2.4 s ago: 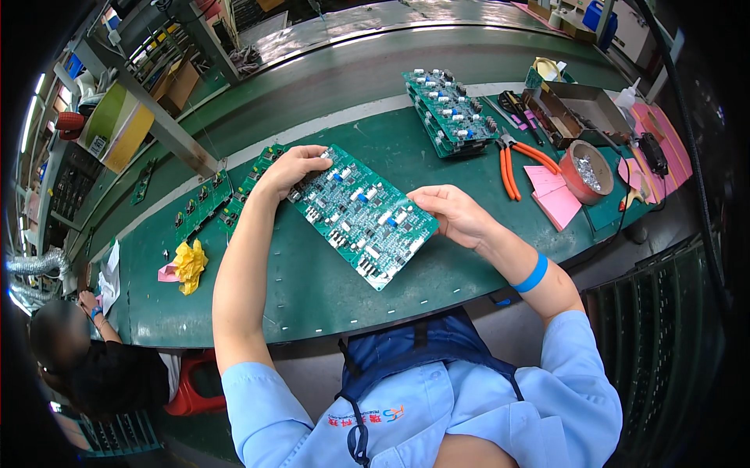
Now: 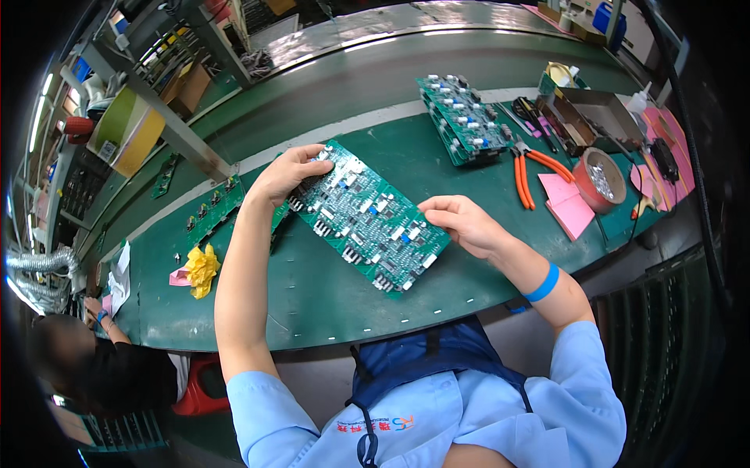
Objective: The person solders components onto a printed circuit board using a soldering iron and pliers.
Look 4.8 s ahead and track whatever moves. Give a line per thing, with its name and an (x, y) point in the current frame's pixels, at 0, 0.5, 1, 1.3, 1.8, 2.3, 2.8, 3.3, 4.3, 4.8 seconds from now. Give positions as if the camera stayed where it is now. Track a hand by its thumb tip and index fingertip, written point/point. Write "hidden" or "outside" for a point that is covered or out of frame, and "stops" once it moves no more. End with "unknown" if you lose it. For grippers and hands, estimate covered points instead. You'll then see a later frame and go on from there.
green circuit board panel: (367, 216) (336, 184) (353, 180) (356, 191) (359, 200) (357, 199) (357, 200) (357, 201) (357, 209) (359, 212)
left hand: (333, 165)/(341, 160) (294, 186)/(299, 158) (294, 208)/(266, 174) (287, 201)/(312, 190) (305, 217)/(313, 206) (306, 220)/(312, 206) (307, 222)/(311, 207) (305, 221)/(312, 208) (297, 214)/(310, 205) (297, 216)/(311, 206)
right hand: (425, 214)/(412, 215) (429, 155)/(414, 160) (440, 158)/(416, 158) (435, 167)/(412, 167) (431, 170)/(404, 172) (428, 173)/(406, 172) (428, 173)/(404, 172) (427, 174)/(403, 173) stops

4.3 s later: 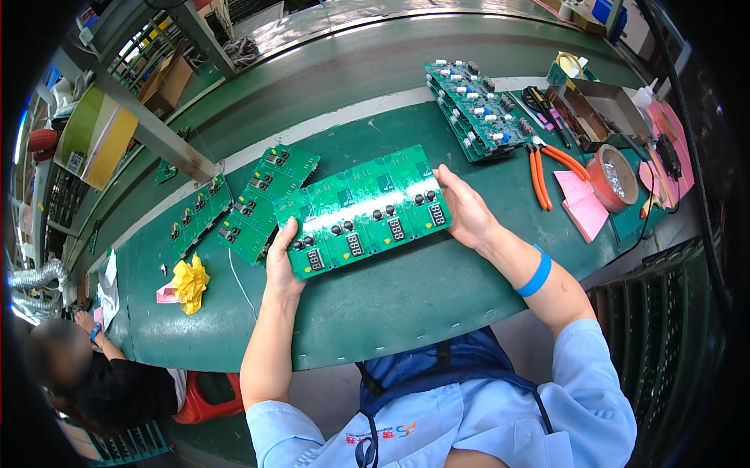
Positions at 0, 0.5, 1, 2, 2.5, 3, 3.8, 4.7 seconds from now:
green circuit board panel: (362, 212) (364, 214) (363, 219) (370, 220) (368, 220) (363, 218) (362, 215) (347, 202)
left hand: (292, 219)/(306, 207) (293, 222)/(307, 208) (289, 224)/(306, 209) (282, 220)/(312, 205) (277, 219)/(309, 203) (269, 216)/(307, 198) (267, 212)/(302, 199) (269, 220)/(284, 195)
right hand: (441, 167)/(415, 175) (439, 172)/(417, 173) (439, 173)/(414, 176) (441, 175)/(420, 174) (441, 176)/(421, 167) (441, 178)/(419, 167) (443, 176)/(421, 164) (427, 200)/(413, 183)

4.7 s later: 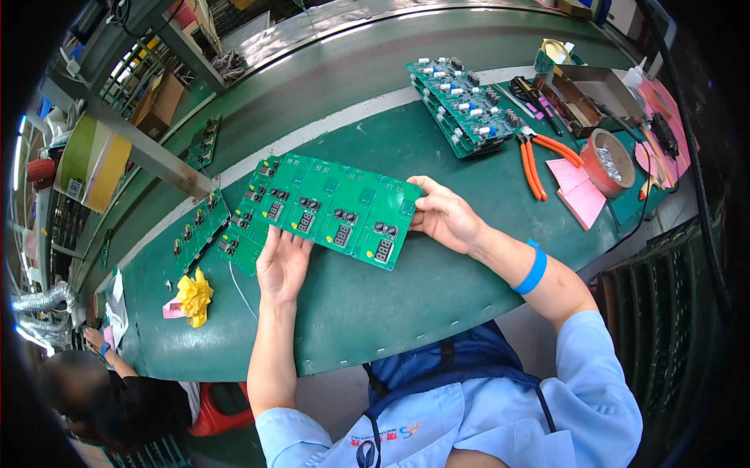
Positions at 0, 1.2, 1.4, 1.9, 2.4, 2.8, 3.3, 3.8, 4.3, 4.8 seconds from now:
green circuit board panel: (340, 208) (343, 214) (343, 214) (337, 214) (339, 211) (338, 211) (348, 206) (357, 187) (353, 183) (344, 210)
left hand: (265, 231)/(278, 206) (287, 227)/(292, 211) (285, 230)/(290, 208) (287, 231)/(288, 205) (289, 228)/(288, 204) (290, 229)/(288, 204) (302, 235)/(296, 209) (291, 228)/(268, 210) (306, 230)/(277, 208) (256, 223)/(284, 201)
right hand: (419, 200)/(403, 185) (416, 213)/(391, 187) (414, 214)/(391, 188) (417, 216)/(394, 185) (417, 217)/(397, 183) (418, 217)/(397, 183) (411, 218)/(390, 196) (416, 208)/(400, 181) (415, 213)/(408, 184) (414, 234)/(400, 232)

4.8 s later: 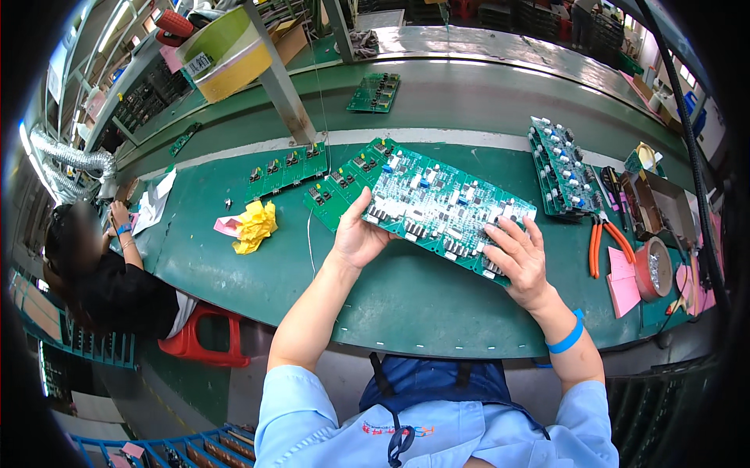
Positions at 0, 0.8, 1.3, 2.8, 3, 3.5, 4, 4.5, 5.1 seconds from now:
green circuit board panel: (449, 212) (447, 217) (431, 174) (436, 160) (435, 153) (438, 154) (504, 198) (496, 213) (496, 209)
green circuit board panel: (374, 92) (374, 92) (374, 92) (374, 92) (374, 92) (374, 92) (374, 92) (374, 92) (516, 99)
left hand: (363, 187)/(395, 181) (354, 179)/(399, 176) (406, 138)/(358, 119) (429, 121)/(392, 108) (460, 155)/(417, 126) (504, 255)/(471, 198) (456, 189)/(456, 181) (399, 101)/(394, 101) (424, 89)/(428, 94)
right hand: (496, 257)/(489, 249) (492, 262)/(484, 239) (462, 207)/(456, 182) (471, 190)/(461, 166) (475, 187)/(465, 164) (485, 184)/(469, 174) (546, 198)/(524, 190) (533, 221)/(518, 215) (496, 231)/(503, 204)

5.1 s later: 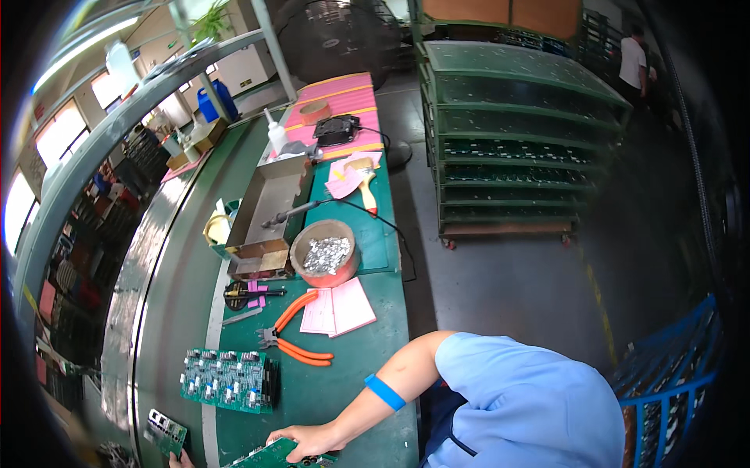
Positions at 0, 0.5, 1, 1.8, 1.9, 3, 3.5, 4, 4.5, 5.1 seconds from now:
green circuit board panel: (272, 457) (231, 456) (192, 370) (205, 383) (205, 383) (218, 382) stops
green circuit board panel: (165, 433) outside outside outside outside outside outside stops
right hand: (293, 463)/(266, 449) (270, 440)/(238, 422) (237, 367)/(209, 363) (245, 380)/(209, 384) (245, 377)/(211, 385) outside (284, 433)/(262, 444) stops

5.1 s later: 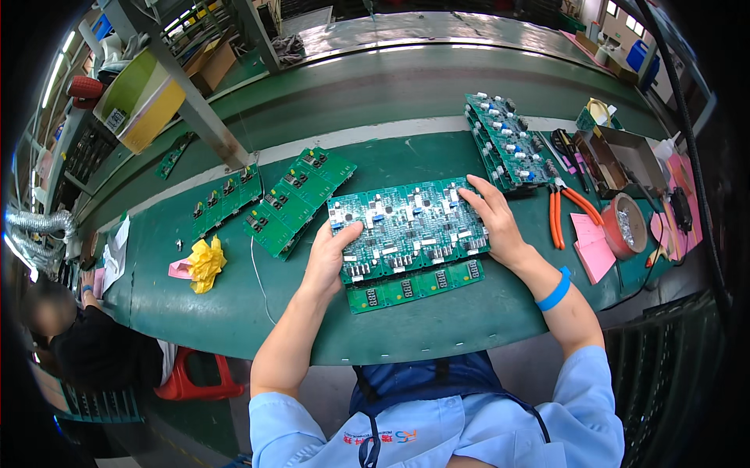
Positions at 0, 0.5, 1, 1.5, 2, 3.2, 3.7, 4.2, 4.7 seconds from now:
right hand: (474, 216)/(466, 191) (471, 221)/(464, 194) (475, 214)/(471, 191) (474, 213)/(477, 195) (478, 211)/(482, 184) (471, 218)/(481, 183) (467, 220)/(483, 195) (471, 216)/(482, 195) (470, 219)/(476, 197)

